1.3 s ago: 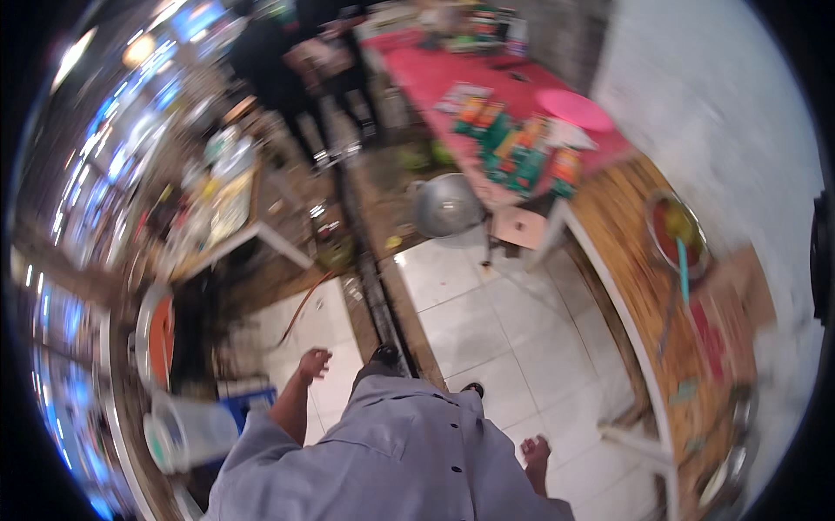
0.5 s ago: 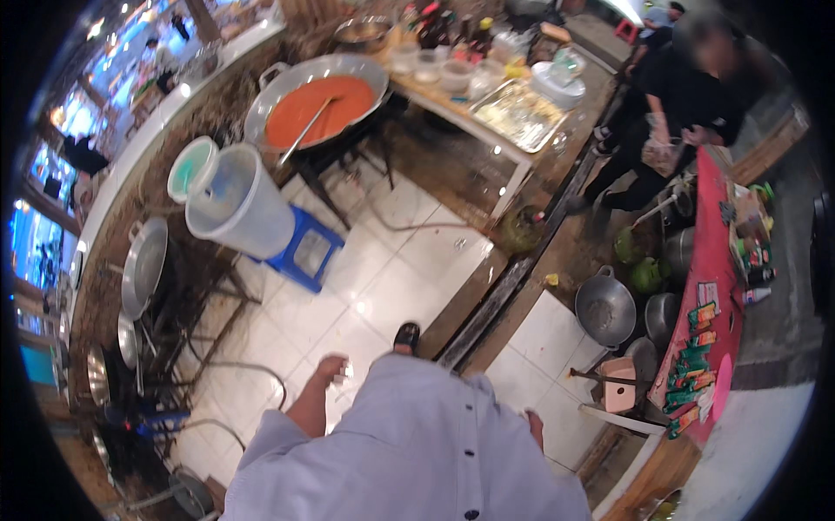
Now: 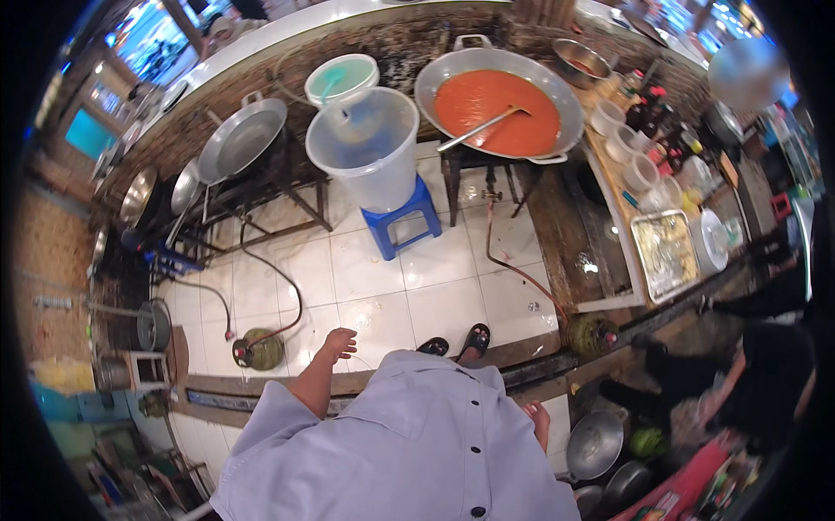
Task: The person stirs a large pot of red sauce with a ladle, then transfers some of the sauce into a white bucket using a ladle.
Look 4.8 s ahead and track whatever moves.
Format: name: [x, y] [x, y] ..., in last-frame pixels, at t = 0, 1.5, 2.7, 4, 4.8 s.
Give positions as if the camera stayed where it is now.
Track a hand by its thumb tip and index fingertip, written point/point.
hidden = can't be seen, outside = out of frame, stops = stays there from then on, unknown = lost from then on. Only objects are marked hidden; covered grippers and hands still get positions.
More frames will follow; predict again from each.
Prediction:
left hand: [355, 333]/[355, 334] [331, 445]/[336, 442] [215, 453]/[221, 453] [173, 394]/[178, 395] [178, 342]/[180, 342]
right hand: [536, 402]/[534, 401] [386, 289]/[391, 288] [241, 343]/[248, 345] [181, 384]/[185, 384] [174, 373]/[180, 369]

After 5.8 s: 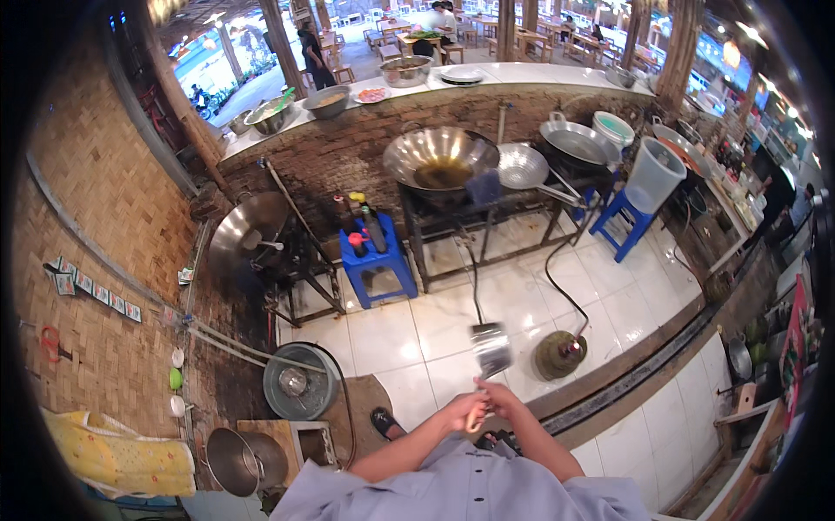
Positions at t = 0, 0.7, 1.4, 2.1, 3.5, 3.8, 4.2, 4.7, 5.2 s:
steel saucepan dipper with wooden handle: [491, 352] [626, 414] [664, 443] [712, 337] [720, 152] [694, 135] [675, 154] [686, 141] [691, 129]
long-handled metal spatula: hidden hidden [689, 162] [689, 162] [690, 158] [686, 158] [682, 144] [682, 157] [690, 169]
left hand: [486, 394]/[479, 406] [349, 129]/[347, 133] [443, 141]/[428, 140] [589, 262]/[579, 257] [689, 174]/[685, 169] [687, 172]/[682, 170] [691, 161]/[688, 162] [693, 176]/[690, 177] [690, 184]/[682, 190]
right hand: [482, 380]/[479, 389] [607, 430]/[607, 433] [650, 453]/[648, 455] [711, 358]/[710, 358] [725, 183]/[726, 182] [701, 158]/[700, 159] [682, 178]/[682, 178] [694, 162]/[694, 161] [701, 151]/[700, 150]

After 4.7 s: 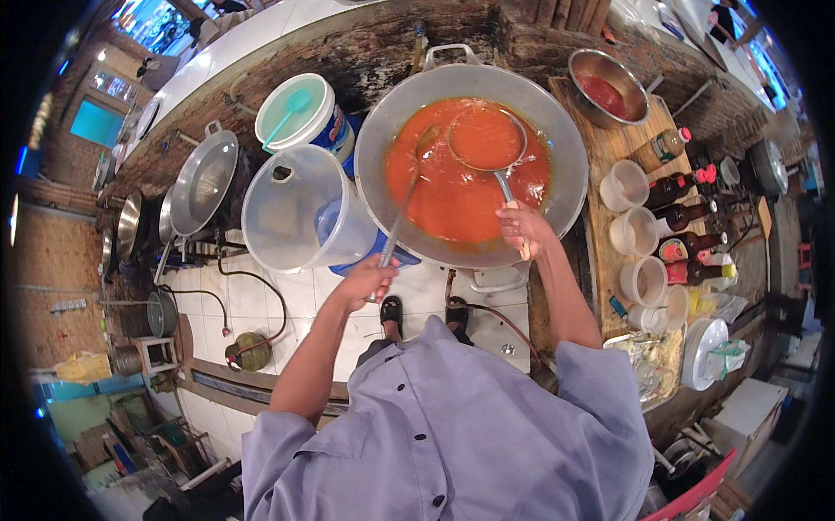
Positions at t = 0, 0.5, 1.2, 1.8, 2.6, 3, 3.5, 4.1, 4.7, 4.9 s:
steel saucepan dipper with wooden handle: [488, 141] [390, 136] [286, 205] [315, 195] [303, 197] [294, 161] [514, 111] [471, 157] [410, 146] [333, 157]
long-handled metal spatula: [406, 202] [435, 238] [435, 238] [435, 238] [435, 238] [435, 238] [412, 229] [370, 203] [445, 254] [445, 254]
left hand: [396, 272]/[394, 268] [370, 288]/[373, 280] [307, 398]/[313, 400] [293, 372]/[299, 371] [293, 343]/[299, 344] [340, 303]/[350, 303] [405, 271]/[400, 273] [343, 258]/[338, 248] [387, 289]/[389, 281] [339, 335]/[340, 332]
right hand: [501, 211]/[506, 209] [436, 221]/[442, 214] [321, 247]/[325, 243] [348, 232]/[356, 226] [338, 250]/[345, 243] [340, 217]/[343, 226] [547, 160]/[552, 159] [485, 210]/[495, 212] [448, 222]/[457, 218] [386, 226]/[393, 223]

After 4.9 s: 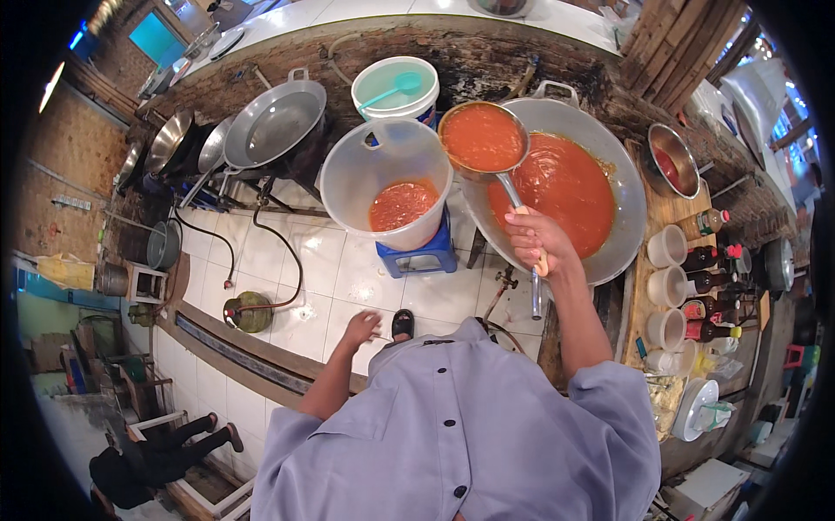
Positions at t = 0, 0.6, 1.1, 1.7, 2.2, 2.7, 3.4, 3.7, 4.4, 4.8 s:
steel saucepan dipper with wooden handle: [484, 139] [393, 182] [404, 157] [394, 157] [446, 125] [602, 153] [563, 187] [566, 169] [391, 160] [405, 174]
long-handled metal spatula: [535, 276] [535, 276] [535, 276] [535, 276] [535, 276] [521, 239] [489, 213] [522, 251] [510, 228] [510, 228]
left hand: [381, 316]/[378, 315] [323, 376]/[329, 378] [311, 355]/[317, 357] [317, 330]/[320, 332] [455, 293]/[461, 295] [499, 280]/[498, 278] [455, 257]/[452, 255] [507, 283]/[501, 285] [325, 390]/[332, 396] [328, 374]/[335, 381]
right hand: [514, 216]/[520, 216] [421, 219]/[426, 217] [447, 209]/[451, 201] [427, 227]/[433, 223] [480, 191]/[481, 204] [618, 205]/[622, 201] [569, 242]/[579, 248] [574, 241]/[580, 239] [428, 211]/[433, 209] [435, 214]/[441, 217]

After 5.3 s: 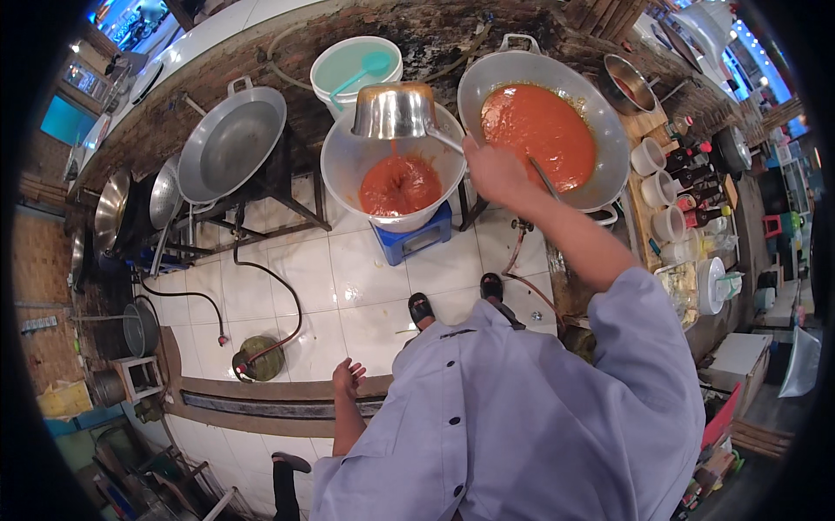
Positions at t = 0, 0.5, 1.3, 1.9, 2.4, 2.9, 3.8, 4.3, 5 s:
steel saucepan dipper with wooden handle: [394, 112] [405, 125] [575, 92] [555, 121] [560, 84] [422, 123] [408, 141] [410, 125] [570, 83]
long-handled metal spatula: [544, 178] [544, 178] [567, 185] [519, 143] [550, 195] [550, 195] [550, 195] [550, 195] [555, 186]
left hand: [346, 360]/[350, 359] [365, 363]/[368, 364] [567, 219]/[566, 226] [502, 192]/[486, 191] [539, 229]/[528, 229] [384, 385]/[392, 388] [349, 360]/[353, 358] [367, 355]/[369, 355] [553, 220]/[550, 225]
right hand: [481, 168]/[479, 159] [443, 184]/[445, 181] [598, 133]/[600, 131] [568, 161]/[575, 165] [584, 143]/[587, 142] [471, 165]/[483, 164] [468, 193]/[475, 187] [448, 183]/[456, 182] [592, 125]/[593, 125]

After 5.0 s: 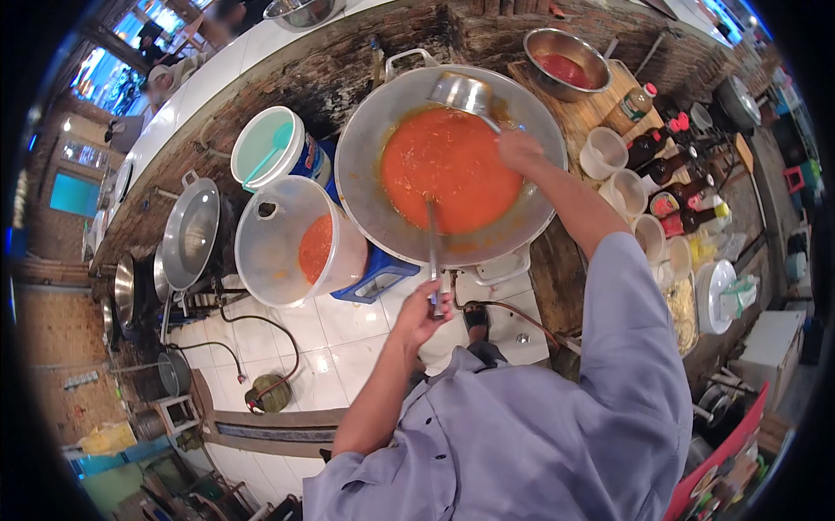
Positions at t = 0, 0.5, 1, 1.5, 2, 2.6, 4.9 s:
steel saucepan dipper with wooden handle: [462, 94] [444, 157] [465, 149] [498, 160] [484, 153] [507, 157] [297, 225]
long-handled metal spatula: [433, 244] [352, 208] [355, 224] [416, 204] [397, 208] [427, 194] [407, 233]
left hand: [441, 280]/[446, 282] [331, 272]/[319, 267] [328, 264]/[324, 269] [407, 255]/[403, 256] [376, 302]/[362, 280] [419, 239]/[419, 237] [336, 405]/[343, 403]
right hand: [502, 136]/[508, 134] [458, 214]/[460, 214] [491, 207]/[498, 202] [508, 219]/[514, 215] [490, 214]/[500, 210] [513, 228]/[519, 222] [350, 260]/[355, 250]

